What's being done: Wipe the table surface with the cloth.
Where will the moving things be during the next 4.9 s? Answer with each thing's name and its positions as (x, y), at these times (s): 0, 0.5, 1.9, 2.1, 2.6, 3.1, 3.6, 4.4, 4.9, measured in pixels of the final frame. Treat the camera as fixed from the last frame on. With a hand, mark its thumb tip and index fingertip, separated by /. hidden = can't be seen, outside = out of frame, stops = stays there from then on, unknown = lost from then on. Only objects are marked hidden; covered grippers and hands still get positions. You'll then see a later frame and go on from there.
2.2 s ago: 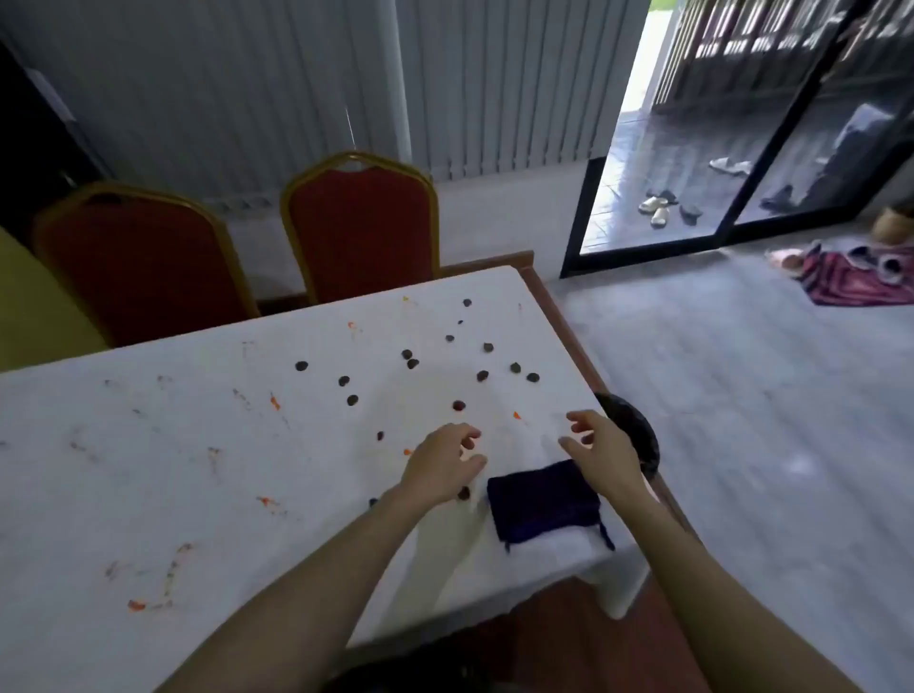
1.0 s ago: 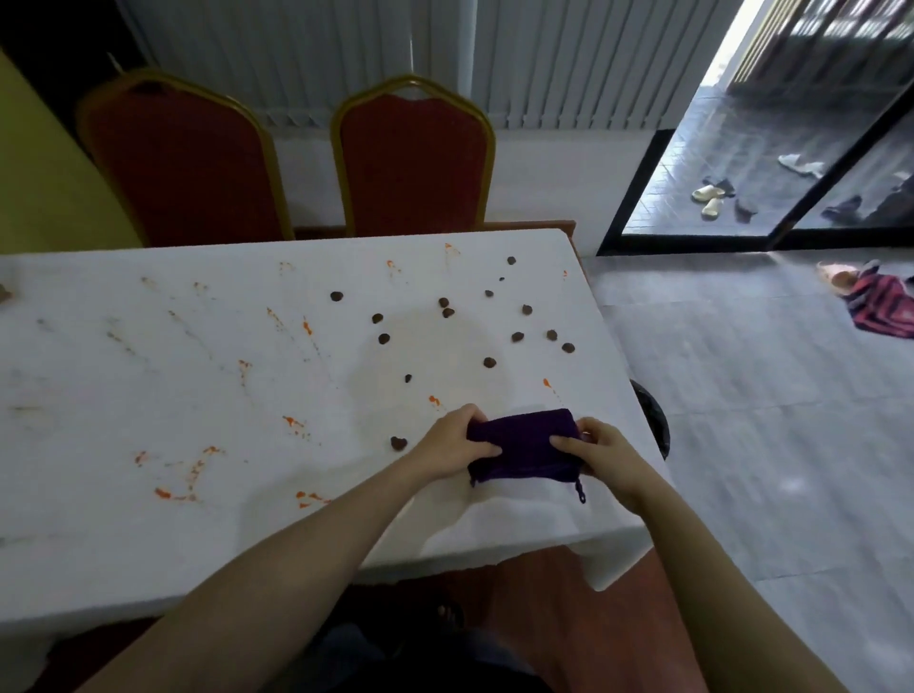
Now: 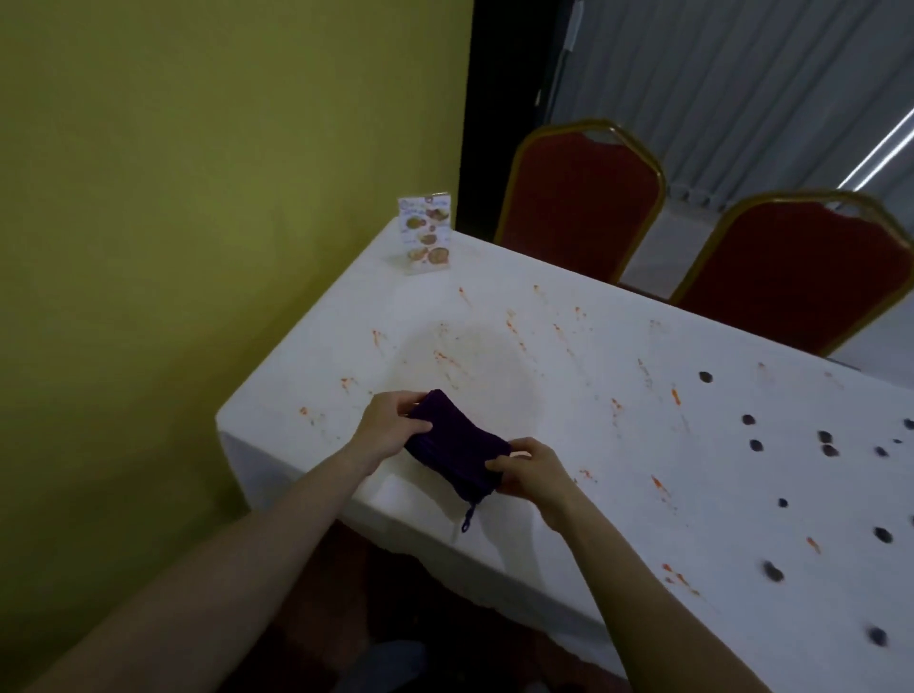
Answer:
purple cloth: (457, 446) (400, 436) (339, 388) (379, 416) (352, 366) (364, 360) (394, 399) (463, 439) (497, 464)
left hand: (425, 428)/(430, 399) (346, 394)/(339, 368) (274, 404)/(267, 374) (275, 405)/(267, 374) (275, 405)/(267, 375) (270, 406)/(266, 375) (271, 407)/(269, 375) (360, 413)/(357, 382) (362, 413)/(359, 381)
right hand: (487, 464)/(497, 451) (411, 437)/(432, 399) (344, 407)/(336, 381) (393, 439)/(376, 409) (356, 383)/(347, 357) (364, 381)/(358, 352) (404, 419)/(391, 389) (464, 460)/(461, 427) (497, 486)/(492, 451)

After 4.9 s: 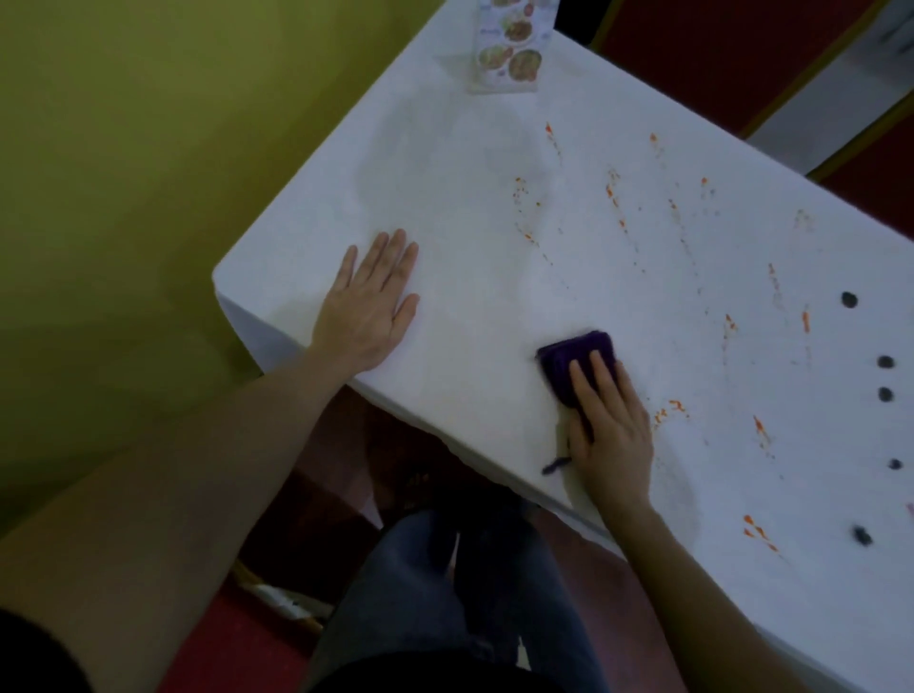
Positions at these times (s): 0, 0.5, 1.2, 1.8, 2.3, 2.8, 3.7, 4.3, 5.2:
purple cloth: (588, 391) (538, 350) (532, 240) (529, 237) (694, 173) (547, 193) (645, 191) (589, 107) (592, 129)
left hand: (411, 296)/(406, 250) (430, 215)/(429, 173) (434, 209)/(430, 168) (434, 211)/(429, 172) (476, 188)/(466, 148) stops
right hand: (576, 411)/(574, 368) (533, 376)/(527, 328) (527, 261)/(524, 221) (523, 260)/(515, 219) (679, 181)/(698, 146) (541, 215)/(532, 175) (630, 208)/(638, 169) (582, 129)/(578, 93) (577, 151)/(583, 114)

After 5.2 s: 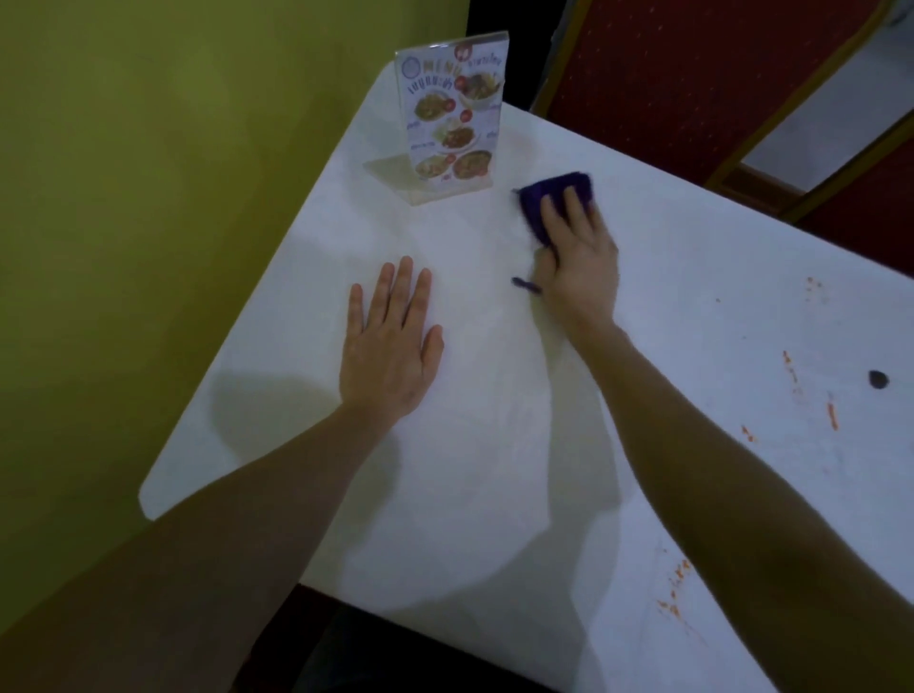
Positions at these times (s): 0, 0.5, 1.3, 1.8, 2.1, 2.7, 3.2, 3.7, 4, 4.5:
purple cloth: (563, 229) (679, 342) (733, 667) (784, 557) (785, 643) (719, 562) (795, 442) (815, 513) (726, 457) (865, 451)
left hand: (433, 325)/(416, 273) (434, 326)/(422, 276) (601, 490)/(605, 430) (614, 500)/(615, 437) (615, 500)/(615, 438) (610, 496)/(607, 431) (608, 495)/(607, 432) (609, 496)/(607, 431) (638, 428)/(643, 376) (627, 347)/(627, 293)
right hand: (548, 256)/(550, 210) (657, 352)/(677, 309) outside/(732, 636) (754, 570)/(784, 525) (769, 677)/(781, 616) (704, 593)/(709, 539) (772, 462)/(783, 410) (796, 538)/(804, 486) (710, 485)/(713, 431) (838, 458)/(873, 419)

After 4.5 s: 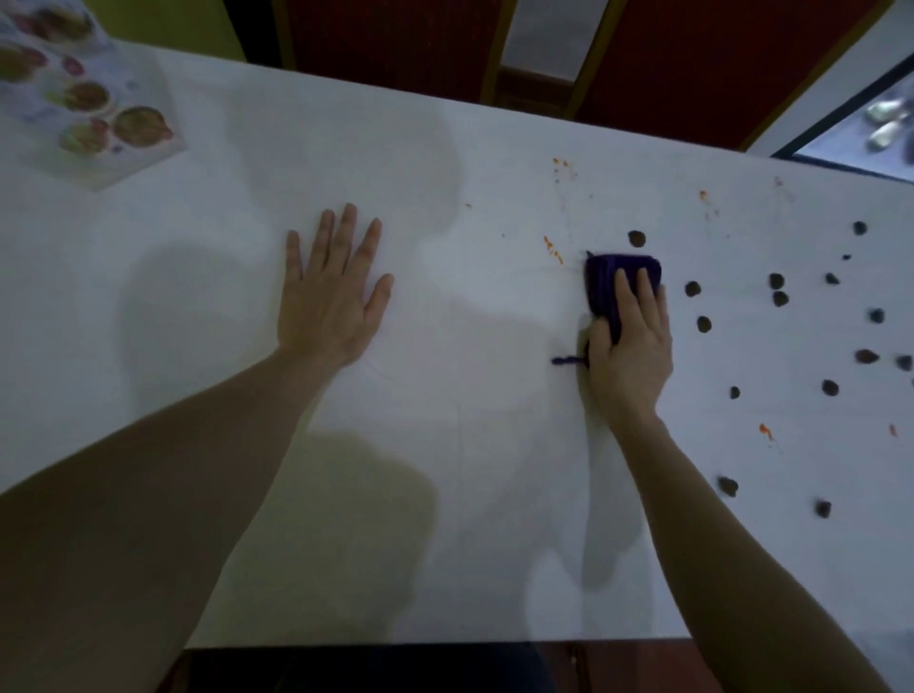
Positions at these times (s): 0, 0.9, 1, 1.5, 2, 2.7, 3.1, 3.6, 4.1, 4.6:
purple cloth: (624, 306) (527, 202) (484, 218) (569, 174) (525, 238) (502, 271) (513, 233) (569, 485) (841, 539) (761, 445)
small brown food piece: (734, 391) (734, 391) (734, 391) (734, 391) (734, 391) (734, 391) (734, 391) (734, 391) (734, 391) (710, 404)
brown food piece: (728, 486) (728, 486) (728, 486) (728, 486) (728, 486) (728, 486) (728, 486) (728, 486) (839, 476) (849, 371)
brown food piece: (823, 509) (823, 509) (823, 509) (823, 509) (823, 509) (823, 509) (823, 509) (823, 509) (871, 502) (887, 463)
left hand: (381, 276)/(367, 222) (383, 274)/(369, 220) (384, 275)/(368, 220) (383, 274)/(369, 221) (384, 274)/(369, 221) (383, 273)/(368, 222) (377, 276)/(365, 221) (488, 340)/(482, 280) (623, 383)/(608, 328) (628, 387)/(613, 328)
right hand: (604, 320)/(624, 274) (512, 220)/(517, 172) (472, 241)/(469, 192) (553, 187)/(570, 141) (518, 264)/(510, 217) (496, 299)/(487, 252) (492, 256)/(504, 208) (553, 516)/(563, 461) (820, 556)/(832, 507) (744, 469)/(758, 420)

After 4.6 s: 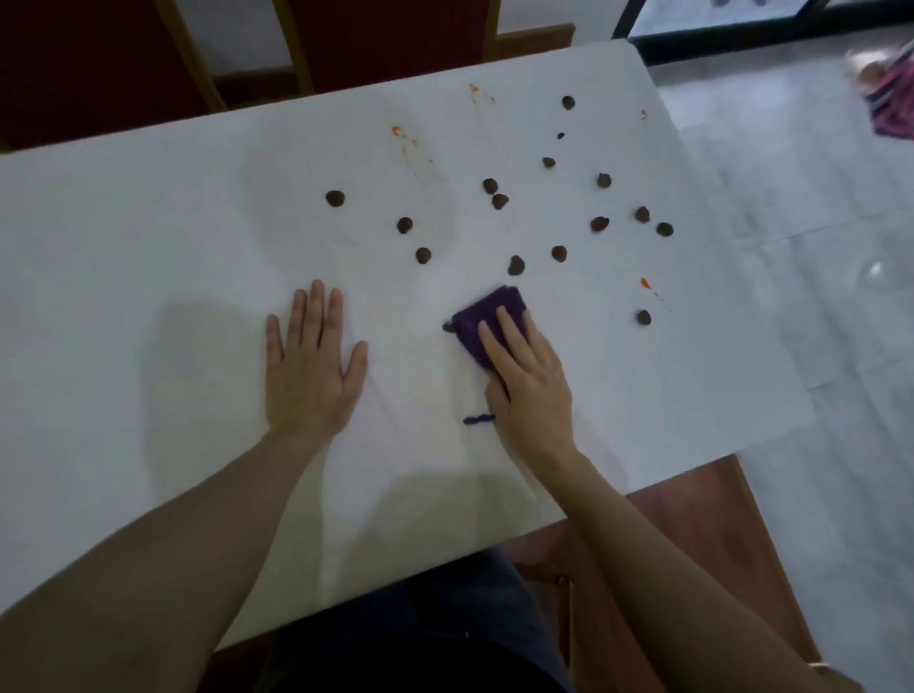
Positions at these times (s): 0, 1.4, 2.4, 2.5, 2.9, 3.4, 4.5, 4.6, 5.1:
purple cloth: (504, 347) (378, 262) (322, 250) (327, 215) (468, 165) (403, 210) (470, 124) (498, 110) (512, 176)
brown food piece: (336, 199) (336, 199) (322, 190) (333, 171) (486, 132) (505, 137) hidden hidden hidden
brown food piece: (404, 224) (397, 218) (466, 173) (466, 173) (497, 172) (519, 181) hidden hidden hidden
brown food piece: (423, 256) (420, 246) (530, 223) stops
small brown food piece: (448, 327) hidden (390, 184) (390, 184) (390, 184) (390, 184) hidden hidden hidden
left hand: (357, 343)/(328, 293) (254, 264)/(227, 218) (257, 189)/(249, 144) (257, 190)/(249, 146) (267, 185)/(256, 141) (311, 177)/(302, 130) (403, 154)/(393, 110) stops
right hand: (501, 376)/(491, 326) (385, 291)/(366, 244) (328, 270)/(306, 233) (330, 237)/(313, 198) (461, 187)/(463, 138) (402, 234)/(394, 187) (469, 141)/(462, 97) (496, 126)/(491, 82) (523, 200)/(505, 157)

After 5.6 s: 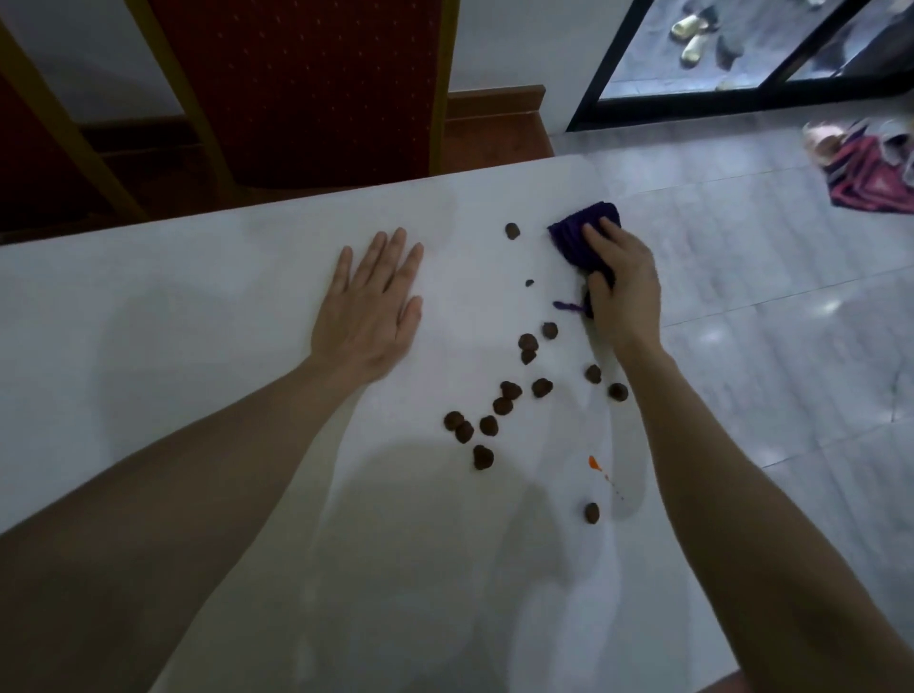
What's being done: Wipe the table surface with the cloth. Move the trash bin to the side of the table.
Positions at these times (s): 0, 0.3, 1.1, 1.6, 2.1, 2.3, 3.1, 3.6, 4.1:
purple cloth: (597, 253) (602, 306) (552, 210) (504, 390) (642, 363) (623, 395) (448, 587) (436, 646) (465, 649)
brown food piece: (454, 420) (454, 420) (454, 420) (454, 424) (443, 443) stops
brown food piece: (617, 391) (617, 391) (617, 391) (617, 391) (620, 394) (595, 419) (570, 522) (570, 522) hidden
brown food piece: (511, 230) (511, 230) (511, 230) (438, 397) stops
left hand: (415, 295)/(410, 241) (416, 296)/(410, 243) (414, 294)/(409, 242) (403, 313)/(399, 257) (359, 442)/(350, 380) (360, 442)/(350, 379) (267, 629)/(251, 545) (272, 638)/(261, 544) (676, 532)/(647, 440)
right hand: (600, 279)/(591, 229) (604, 331)/(597, 284) (553, 233)/(542, 193) (525, 419)/(491, 390) (659, 391)/(645, 339) (635, 430)/(616, 383) (442, 613)/(431, 564) (425, 671)/(448, 574) (785, 541)/(786, 494)

